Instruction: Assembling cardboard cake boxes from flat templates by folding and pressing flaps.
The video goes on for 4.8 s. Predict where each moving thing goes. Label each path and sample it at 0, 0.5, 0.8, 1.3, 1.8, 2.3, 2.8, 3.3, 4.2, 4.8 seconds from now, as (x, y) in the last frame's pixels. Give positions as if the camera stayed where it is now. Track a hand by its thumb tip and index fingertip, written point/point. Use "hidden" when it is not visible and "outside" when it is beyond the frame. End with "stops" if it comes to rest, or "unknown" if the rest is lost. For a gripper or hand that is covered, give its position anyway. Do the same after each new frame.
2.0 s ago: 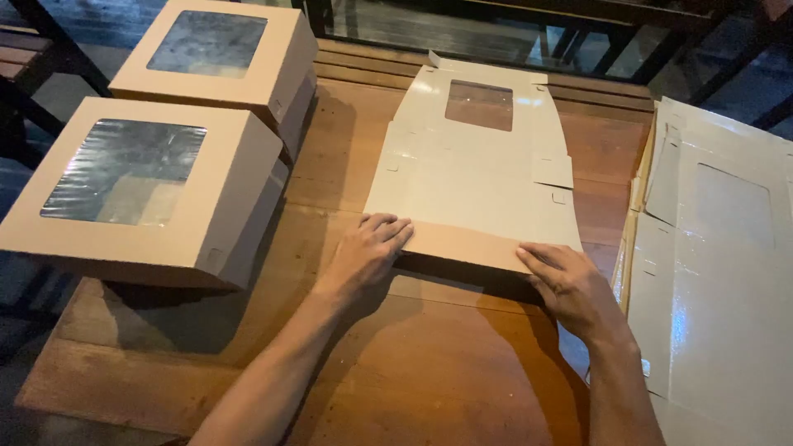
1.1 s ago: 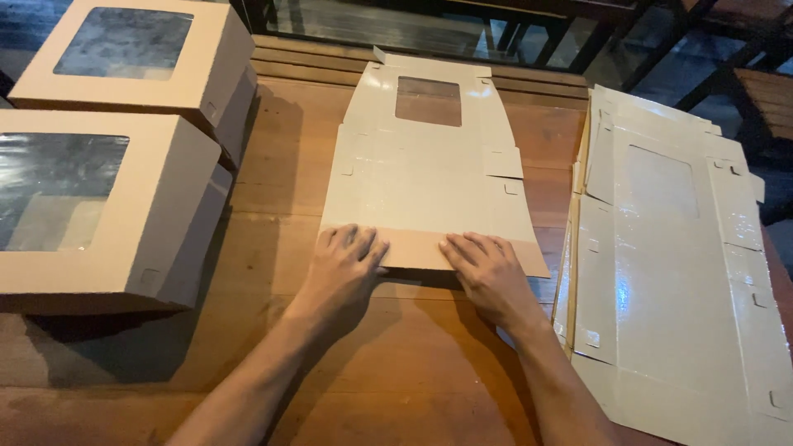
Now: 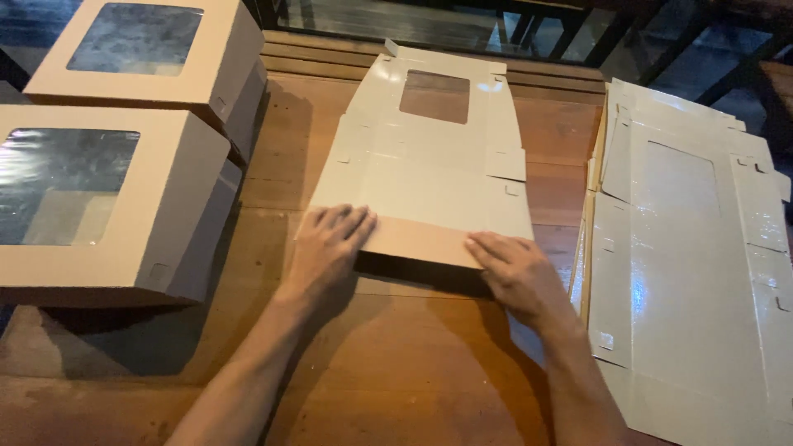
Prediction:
flat cardboard cake box template with window: (428, 170) (427, 161) (423, 159) (427, 154) (427, 159) (426, 166) (425, 159) (425, 169) (422, 191) (466, 207)
left hand: (369, 244)/(379, 222) (359, 244)/(373, 218) (362, 244)/(368, 211) (372, 259)/(387, 231) (390, 267)/(414, 239) (395, 267)/(420, 242) (346, 224)/(351, 214) (337, 212)/(357, 241) (316, 209)/(318, 200) (298, 196)/(300, 187)
right hand: (481, 273)/(468, 245) (500, 260)/(484, 235) (497, 266)/(485, 234) (467, 265)/(454, 234) (459, 273)/(444, 234) (449, 273)/(439, 249) (496, 260)/(481, 238) (458, 297)/(442, 260) (548, 214)/(571, 205) (619, 219)/(629, 202)

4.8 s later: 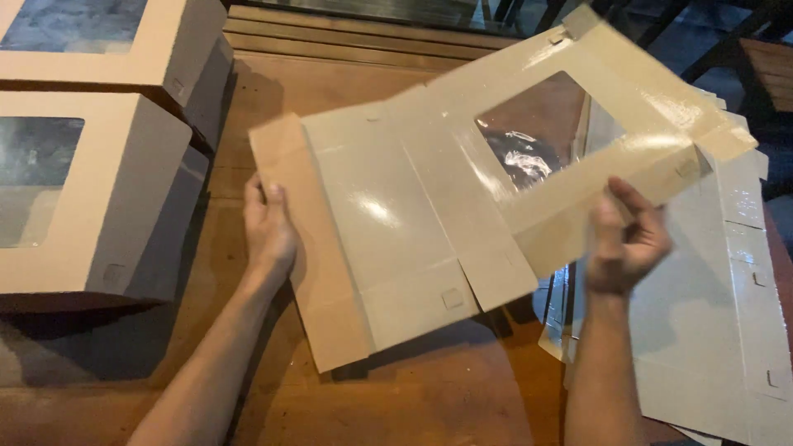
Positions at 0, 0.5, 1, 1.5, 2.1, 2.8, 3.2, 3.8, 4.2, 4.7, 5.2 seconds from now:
flat cardboard cake box template with window: (449, 192) (465, 249) (465, 243) (468, 239) (471, 239) (506, 231) (521, 220) (521, 220) (520, 219) (507, 221) (501, 221)
left hand: (272, 183)/(275, 173) (357, 229)/(334, 196) (363, 233)/(340, 195) (368, 237)/(344, 201) (371, 242)/(345, 197) (393, 271)/(361, 211) (387, 263)/(388, 229) (393, 305)/(388, 234) (387, 303)/(390, 232) (395, 289)/(375, 201) (396, 275)/(361, 197)
right hand: (605, 201)/(614, 183) (514, 217)/(560, 177) (362, 356)/(356, 274) (356, 336)/(366, 252) (353, 336)/(370, 255) (378, 290)/(401, 223) (391, 264)/(415, 212) (393, 269)/(412, 215) (391, 272)/(411, 217) (387, 297)/(398, 228) (385, 311)/(393, 235)

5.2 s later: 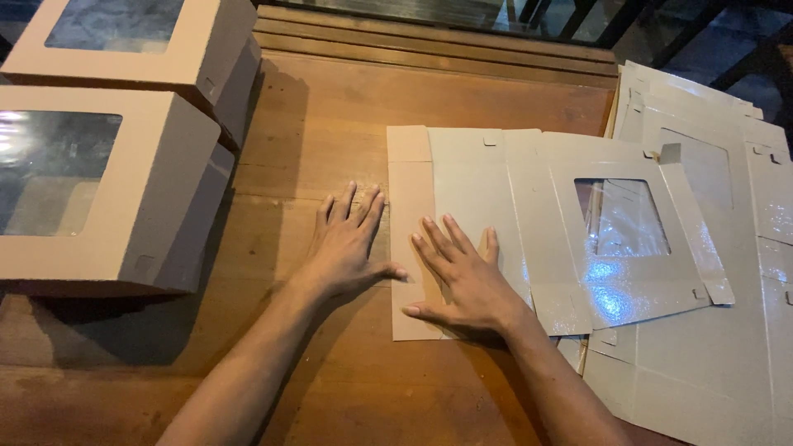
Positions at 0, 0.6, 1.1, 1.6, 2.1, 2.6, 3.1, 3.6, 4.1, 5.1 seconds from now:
flat cardboard cake box template with window: (522, 228) (523, 233) (524, 233) (523, 232) (522, 232) (522, 231) (524, 232) (524, 231) (524, 231) (502, 228)
left hand: (413, 278)/(381, 199) (406, 242)/(374, 185) (404, 228)/(388, 187) (400, 195)/(387, 167) (392, 161)/(376, 135) (400, 193)/(393, 175) (404, 252)/(392, 219) (423, 324)/(389, 284) (401, 258)/(385, 234) (374, 254)/(389, 242)
right hand: (401, 313)/(411, 237) (399, 324)/(407, 245) (401, 326)/(407, 246) (401, 326)/(407, 245) (402, 326)/(407, 245) (401, 324)/(407, 244) (401, 325)/(407, 244) (402, 326)/(412, 242) (415, 311)/(403, 270) (422, 382)/(400, 286)

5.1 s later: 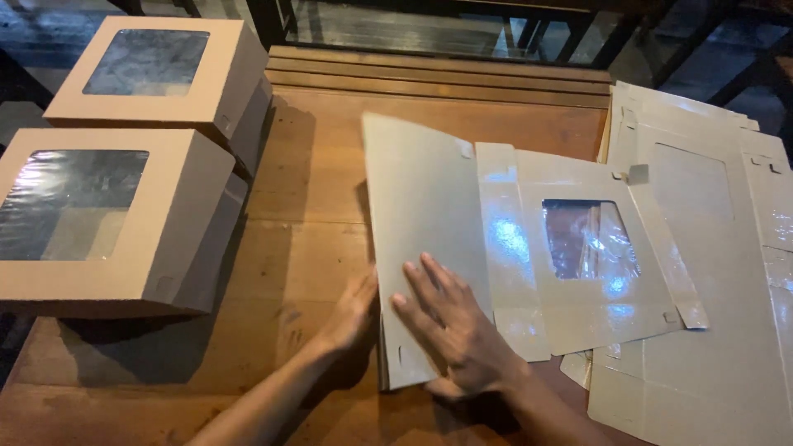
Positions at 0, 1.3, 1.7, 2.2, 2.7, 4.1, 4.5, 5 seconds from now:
flat cardboard cake box template with window: (496, 243) (488, 262) (492, 264) (494, 263) (493, 265) (490, 253) stops
left hand: (377, 272)/(392, 260) (374, 260)/(388, 252) (375, 266)/(366, 235) (382, 260)/(371, 244) (395, 285)/(369, 238) (395, 291)/(369, 246) (400, 299)/(381, 259) (436, 371)/(391, 293)
right hand: (421, 392)/(399, 300) (385, 357)/(386, 285) (378, 347)/(380, 284) (377, 348)/(379, 285) (373, 337)/(381, 283) (386, 335)/(402, 269) (382, 339)/(401, 265) (388, 332)/(403, 259)

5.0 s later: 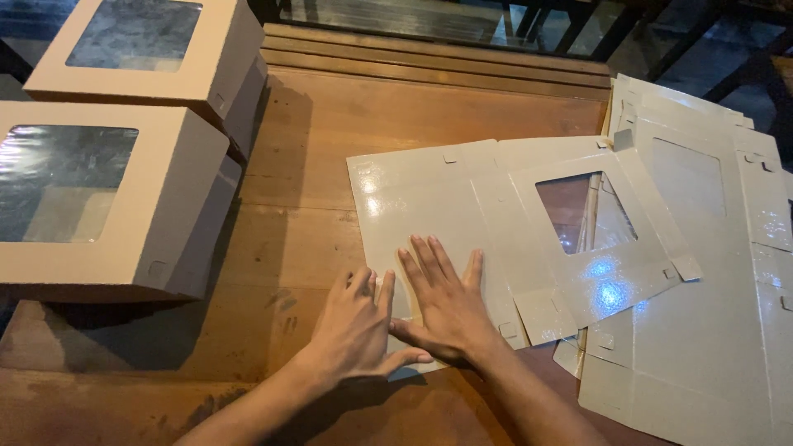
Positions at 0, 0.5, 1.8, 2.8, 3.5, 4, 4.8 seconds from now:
flat cardboard cake box template with window: (489, 244) (490, 244) (502, 239) (503, 239) (512, 242) (512, 238) (512, 246)
left hand: (433, 359)/(388, 281) (444, 384)/(395, 302) (385, 249)/(376, 219) (386, 241)/(374, 207) (403, 240)/(380, 206) (376, 217)/(371, 210) (377, 207)/(381, 194)
right hand: (385, 320)/(401, 247) (389, 317)/(402, 249) (384, 312)/(379, 298) (376, 324)/(383, 290) (392, 381)/(382, 288) (397, 364)/(389, 301) (409, 340)/(402, 288)

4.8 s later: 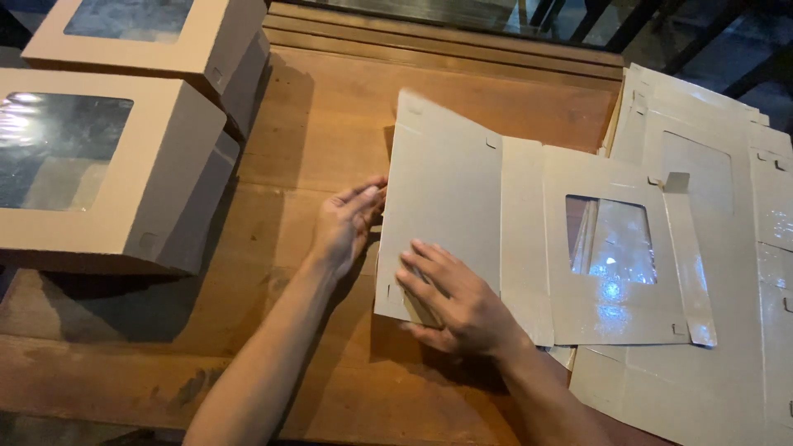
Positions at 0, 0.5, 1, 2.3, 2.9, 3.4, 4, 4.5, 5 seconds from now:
flat cardboard cake box template with window: (508, 235) (517, 228) (488, 216) (513, 202) (508, 213) (508, 206) stops
left hand: (375, 192)/(379, 179) (405, 212)/(381, 177) (328, 209)/(308, 168) (352, 205)/(328, 186) (354, 215)/(323, 168) (373, 224)/(365, 225) (412, 243)/(373, 225) (421, 249)/(374, 228) (423, 252)/(376, 227)
right hand: (400, 326)/(394, 273) (431, 289)/(428, 264) (470, 332)/(457, 250) (493, 242)/(488, 244) (480, 245)/(492, 242) (465, 243)/(467, 236) (439, 260)/(466, 238) stops

